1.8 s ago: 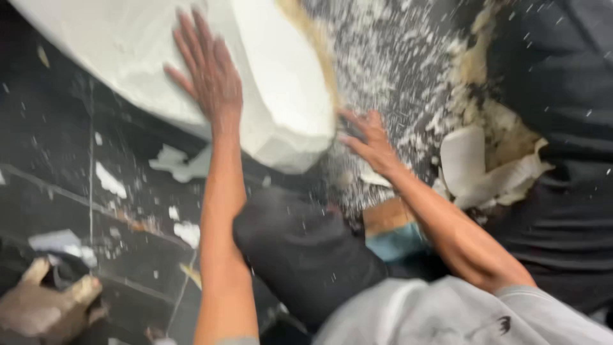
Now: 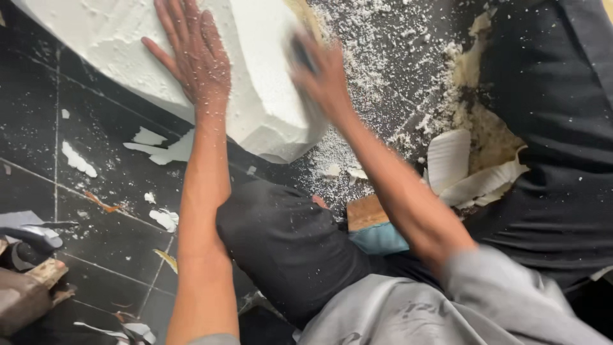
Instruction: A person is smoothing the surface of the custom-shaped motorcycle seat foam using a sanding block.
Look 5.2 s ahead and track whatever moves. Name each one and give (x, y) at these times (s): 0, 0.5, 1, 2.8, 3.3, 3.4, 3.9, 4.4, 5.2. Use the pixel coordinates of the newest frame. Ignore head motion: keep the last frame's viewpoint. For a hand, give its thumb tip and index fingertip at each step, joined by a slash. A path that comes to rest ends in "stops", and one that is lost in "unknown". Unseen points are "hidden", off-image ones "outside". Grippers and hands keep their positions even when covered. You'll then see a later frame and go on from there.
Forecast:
white motorcycle seat foam: (187, 43) (178, 20) (160, 1) outside outside outside outside (187, 23) (168, 17)
dark sanding block: (304, 55) (329, 75) hidden hidden (288, 78) outside (348, 132) (309, 93) (360, 121)
left hand: (212, 19)/outside (208, 16)/outside (210, 18)/outside (212, 20)/outside (208, 14)/outside (207, 17)/outside (207, 12)/outside (201, 13)/outside (126, 32)/outside
right hand: (291, 72)/(317, 33) (309, 98)/(315, 64) unknown

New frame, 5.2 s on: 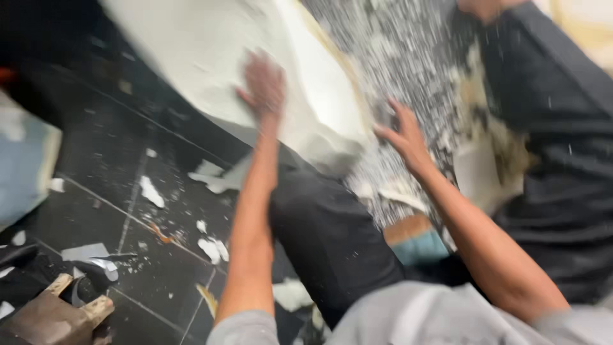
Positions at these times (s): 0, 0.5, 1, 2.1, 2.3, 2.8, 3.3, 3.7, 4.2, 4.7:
white motorcycle seat foam: (249, 62) (275, 70) (253, 146) (226, 129) (225, 118) (237, 122) (238, 116) (237, 112) (227, 122) (231, 123)
dark sanding block: (388, 123) (395, 177) (403, 103) (347, 93) (320, 93) (355, 81) (354, 59) (349, 73) (311, 93) (356, 83)
left hand: (222, 72)/(236, 34) (220, 94)/(213, 119) (236, 204)/(259, 193) (258, 102)/(241, 80) (259, 105)/(242, 84) (257, 105)/(242, 83) (259, 104)/(243, 82) (260, 103)/(244, 82) (261, 99)/(246, 78) (263, 97)/(247, 75)
right hand: (370, 121)/(384, 90) (389, 171)/(401, 165) (383, 121)/(407, 100) (334, 121)/(332, 81) (335, 117)/(329, 77) (349, 99)/(347, 63) (356, 89)/(348, 54) (342, 99)/(336, 69) (326, 118)/(314, 79) (353, 103)/(347, 70)

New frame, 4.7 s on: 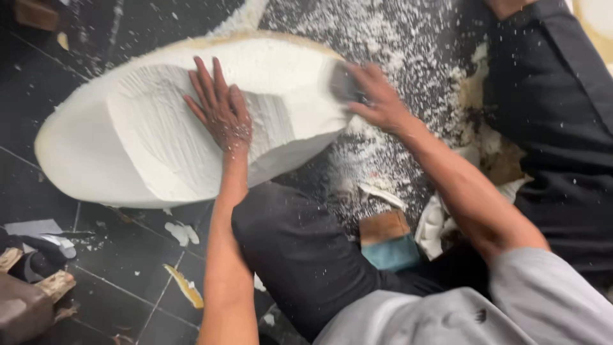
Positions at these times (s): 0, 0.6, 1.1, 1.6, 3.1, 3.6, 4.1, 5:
white motorcycle seat foam: (196, 122) (215, 110) (212, 118) (205, 115) (215, 112) (191, 102) (201, 89) (192, 79)
dark sanding block: (346, 83) (371, 55) (344, 56) (361, 108) (370, 104) (343, 59) (347, 47) (335, 52)
left hand: (235, 91)/(215, 62) (234, 93)/(216, 64) (224, 94)/(211, 65) (233, 89)/(216, 60) (235, 84)/(218, 56) (197, 68)/(180, 39) (195, 64)/(175, 38) (194, 67)/(175, 41)
right hand: (341, 108)/(336, 64) (363, 86)/(358, 40) (343, 83)/(347, 40) (345, 111)/(338, 113) (358, 122)/(366, 90) (332, 70)/(339, 46) (327, 64)/(317, 48) (331, 84)/(331, 47)

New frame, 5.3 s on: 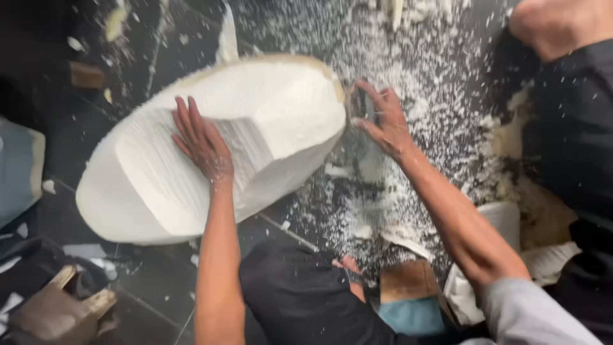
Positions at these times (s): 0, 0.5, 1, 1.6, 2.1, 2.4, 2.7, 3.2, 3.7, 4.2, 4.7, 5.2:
white motorcycle seat foam: (211, 150) (206, 159) (201, 140) (183, 155) (151, 179) (151, 174) (158, 175) (165, 164) (191, 147) (204, 128) (210, 132) (214, 149)
dark sanding block: (359, 105) (364, 110) (326, 117) (279, 130) (271, 162) (268, 133) (261, 145) (272, 135) (330, 117) (272, 111) (356, 58) (398, 83)
left hand: (201, 123)/(185, 100) (200, 122)/(182, 99) (200, 122)/(183, 96) (201, 122)/(182, 96) (199, 118)/(175, 94) (202, 113)/(178, 91) (204, 110)/(179, 89) (204, 113)/(182, 90) (203, 116)/(185, 90) (206, 115)/(190, 90) (207, 115)/(191, 88) (203, 113)/(185, 88)
right hand: (345, 129)/(345, 85) (348, 123)/(361, 82) (335, 126)/(331, 104) (296, 157)/(273, 139) (247, 157)/(253, 129) (258, 143)/(261, 103) (251, 145)/(254, 114) (283, 163)/(274, 120) (311, 110)/(315, 121) (292, 108)/(289, 111) (339, 96)/(329, 49) (378, 93)/(384, 52)

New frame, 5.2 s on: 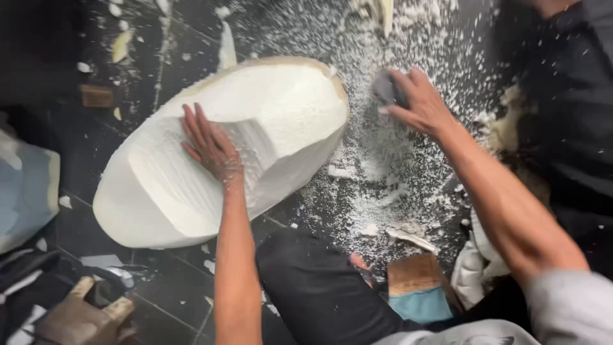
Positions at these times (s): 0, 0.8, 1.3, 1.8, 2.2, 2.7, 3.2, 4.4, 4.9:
white motorcycle seat foam: (220, 155) (237, 178) (234, 176) (231, 179) (236, 176) (244, 170) (252, 164) (268, 151) (265, 158)
dark sanding block: (390, 89) (325, 152) (295, 102) (302, 72) (298, 157) (325, 44) (334, 41) (343, 32) (351, 129)
left hand: (210, 123)/(193, 100) (239, 241)/(207, 239) (272, 132)/(257, 104) (274, 131)/(259, 103) (271, 130)/(258, 101) (266, 128)/(255, 102) (266, 137)/(255, 110) (265, 141)/(251, 114) (267, 142)/(252, 117)
right hand: (371, 99)/(376, 61) (297, 170)/(330, 124) (288, 130)/(304, 78) (285, 99)/(289, 88) (292, 142)/(306, 107) (301, 79)/(336, 31) (313, 74)/(324, 50) (328, 61)/(356, 11) (343, 130)/(349, 95)

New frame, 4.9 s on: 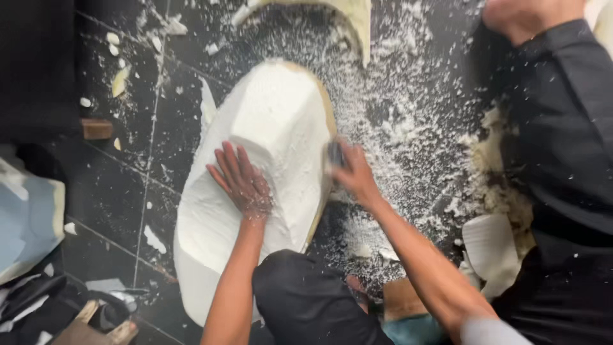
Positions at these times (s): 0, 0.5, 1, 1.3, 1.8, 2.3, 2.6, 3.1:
white motorcycle seat foam: (254, 190) (257, 179) (249, 182) (248, 192) (251, 173) (250, 183) (249, 195) (241, 199)
dark sanding block: (335, 156) (321, 93) (335, 118) (337, 159) (314, 66) (332, 118) (332, 175) (313, 121)
right hand: (326, 158)/(332, 123) (305, 115)/(319, 80) (311, 114)/(332, 74) (321, 164)/(334, 133) (298, 99)/(310, 57) (317, 141)/(329, 108) (320, 175)/(329, 147) (299, 140)/(324, 105)

